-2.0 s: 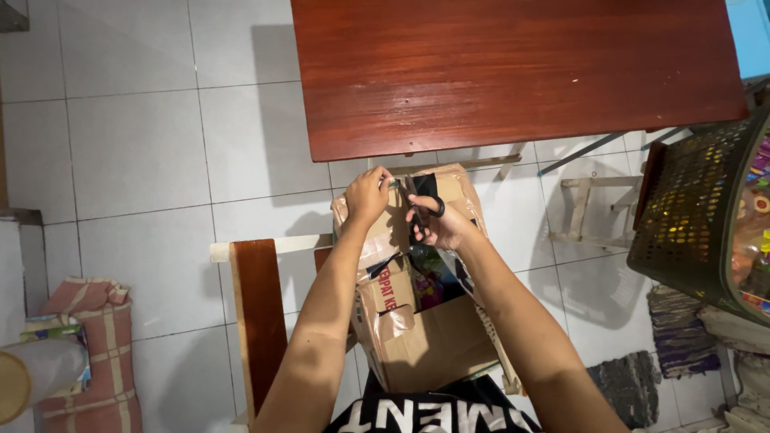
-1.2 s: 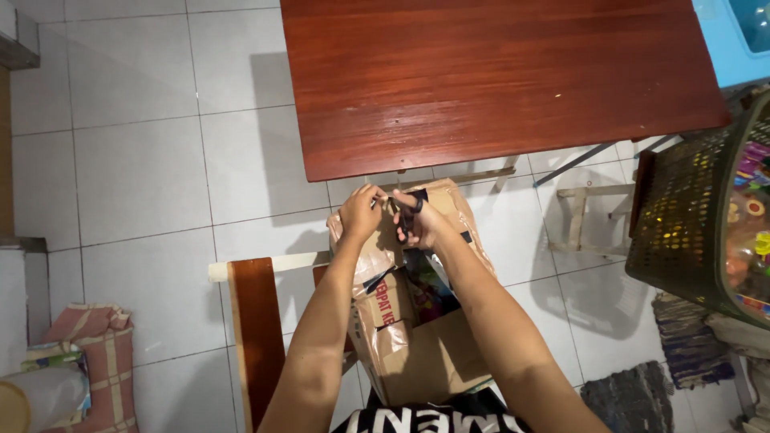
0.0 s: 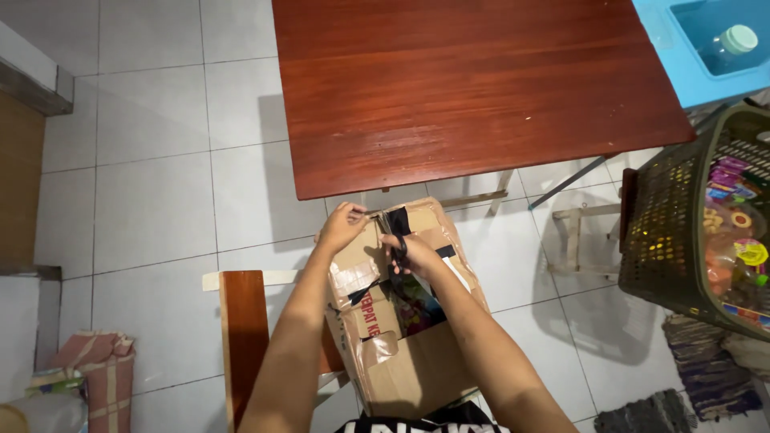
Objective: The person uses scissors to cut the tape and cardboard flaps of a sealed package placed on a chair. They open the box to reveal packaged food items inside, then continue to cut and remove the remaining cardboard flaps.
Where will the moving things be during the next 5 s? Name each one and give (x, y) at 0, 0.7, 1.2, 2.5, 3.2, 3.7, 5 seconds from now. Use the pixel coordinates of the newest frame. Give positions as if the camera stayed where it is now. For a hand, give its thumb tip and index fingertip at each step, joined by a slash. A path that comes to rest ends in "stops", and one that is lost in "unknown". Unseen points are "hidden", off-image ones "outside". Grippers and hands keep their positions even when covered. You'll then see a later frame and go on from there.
black-handled scissors: (392, 237) (400, 253) (402, 251) (409, 245) (420, 142) (414, 143) (414, 151)
left hand: (367, 220)/(366, 212) (350, 230)/(343, 225) (354, 230)/(349, 222) (359, 223)/(350, 225) (359, 233)/(345, 215) (347, 251)/(320, 240) (352, 253)/(320, 241)
right hand: (377, 235)/(386, 253) (400, 270)/(410, 250) (400, 269)/(411, 250) (402, 264)/(418, 246) (424, 165)/(433, 145) (420, 159)/(426, 146) (327, 218)/(339, 218)

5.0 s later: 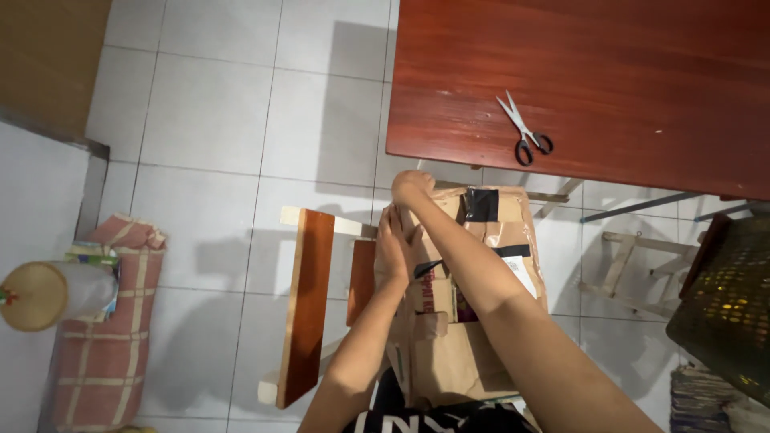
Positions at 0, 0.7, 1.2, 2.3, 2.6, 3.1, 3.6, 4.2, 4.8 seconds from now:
taped cardboard box: (463, 293) (454, 293) (458, 285) (454, 291) (451, 294) (455, 296) (455, 293) (456, 290) (453, 280)
left hand: (423, 226)/(393, 204) (422, 228)/(391, 207) (419, 234)/(389, 212) (414, 230)/(393, 210) (415, 230)/(389, 211) (414, 236)/(388, 214) (414, 280)/(383, 252) (413, 281)/(383, 248) (417, 279)/(385, 244)
right hand: (403, 181)/(412, 183) (403, 199)/(411, 194) (395, 198)/(399, 199) (387, 205)/(389, 205) (388, 196)/(390, 191) (389, 204)/(396, 195) (399, 191)/(394, 197) (395, 192)/(398, 201) (396, 190)/(400, 194)

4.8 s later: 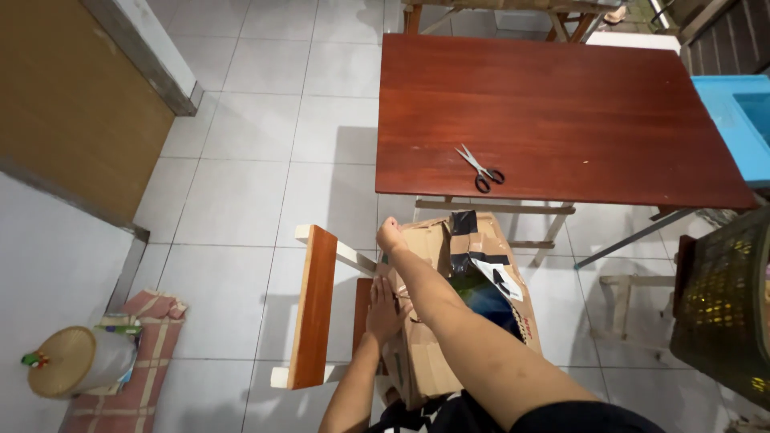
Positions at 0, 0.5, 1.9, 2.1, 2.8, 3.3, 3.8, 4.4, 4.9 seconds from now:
taped cardboard box: (451, 307) (452, 308) (470, 303) (473, 306) (473, 307) (480, 296) (471, 310) (477, 311) (480, 312)
left hand: (416, 304)/(384, 275) (410, 306)/(384, 276) (414, 317)/(402, 298) (414, 314)/(402, 293) (418, 311)/(400, 296) (419, 290)/(432, 270) (421, 291)/(422, 274) (420, 289)/(431, 276) (423, 290)/(432, 274)
right hand: (391, 232)/(395, 236) (383, 234)/(385, 239) (445, 306)/(444, 304) (460, 316)/(458, 316) (463, 324)/(466, 322) (461, 317)/(467, 296) (503, 247)/(510, 212) (442, 279)/(439, 262) (441, 277)/(442, 270)

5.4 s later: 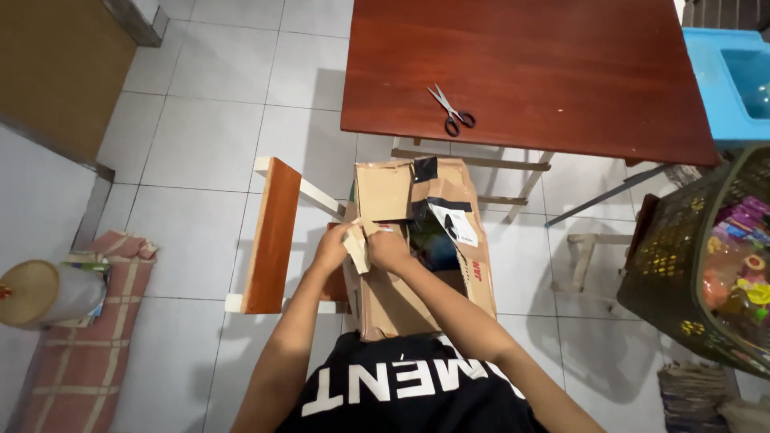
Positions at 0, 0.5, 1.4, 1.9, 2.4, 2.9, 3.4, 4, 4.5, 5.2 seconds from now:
taped cardboard box: (419, 249) (416, 245) (410, 244) (419, 241) (421, 236) (427, 227) (424, 231) (423, 236) stops
left hand: (357, 238)/(357, 224) (355, 253)/(353, 243) (321, 265)/(316, 235) (334, 227)/(321, 230) (421, 176)/(423, 159) (420, 172)/(418, 164) (421, 174)/(417, 165) (409, 201)/(412, 183) (407, 172)/(405, 172) (393, 137)/(395, 120)
right hand: (370, 245)/(376, 248) (368, 259)/(369, 263) (463, 213)/(468, 207) (488, 202)/(493, 201) (488, 196)/(495, 198) (496, 194)/(509, 205) (495, 198)/(499, 215) (503, 192)/(501, 212) (505, 196)/(506, 206) (508, 196)/(505, 211)

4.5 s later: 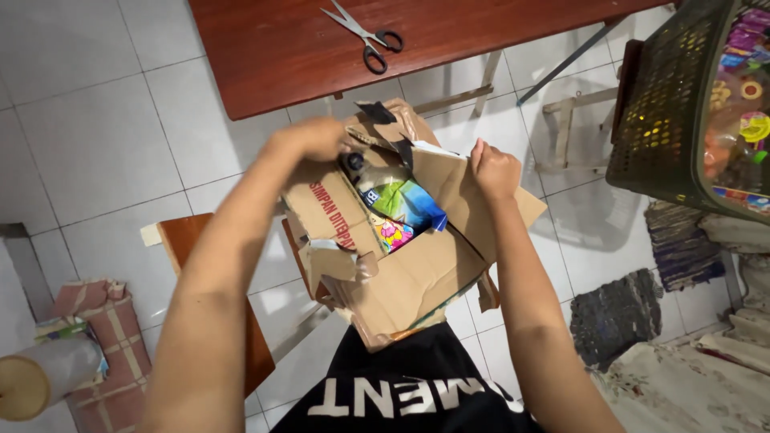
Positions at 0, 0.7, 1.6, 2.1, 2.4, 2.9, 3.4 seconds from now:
taped cardboard box: (387, 225) (389, 227) (403, 222) (397, 225) (395, 236) (399, 241) (391, 255)
left hand: (345, 156)/(343, 154) (310, 112)/(302, 90) (389, 261)/(373, 261) (380, 258)/(368, 261) (395, 253)/(377, 255) (391, 228)/(376, 233) (328, 277)/(299, 274)
right hand: (476, 142)/(479, 152) (480, 140)/(480, 155) (479, 133)/(486, 146) (399, 263)/(419, 249) (411, 299)/(422, 287) (442, 341)/(453, 339) (467, 347)/(481, 351)

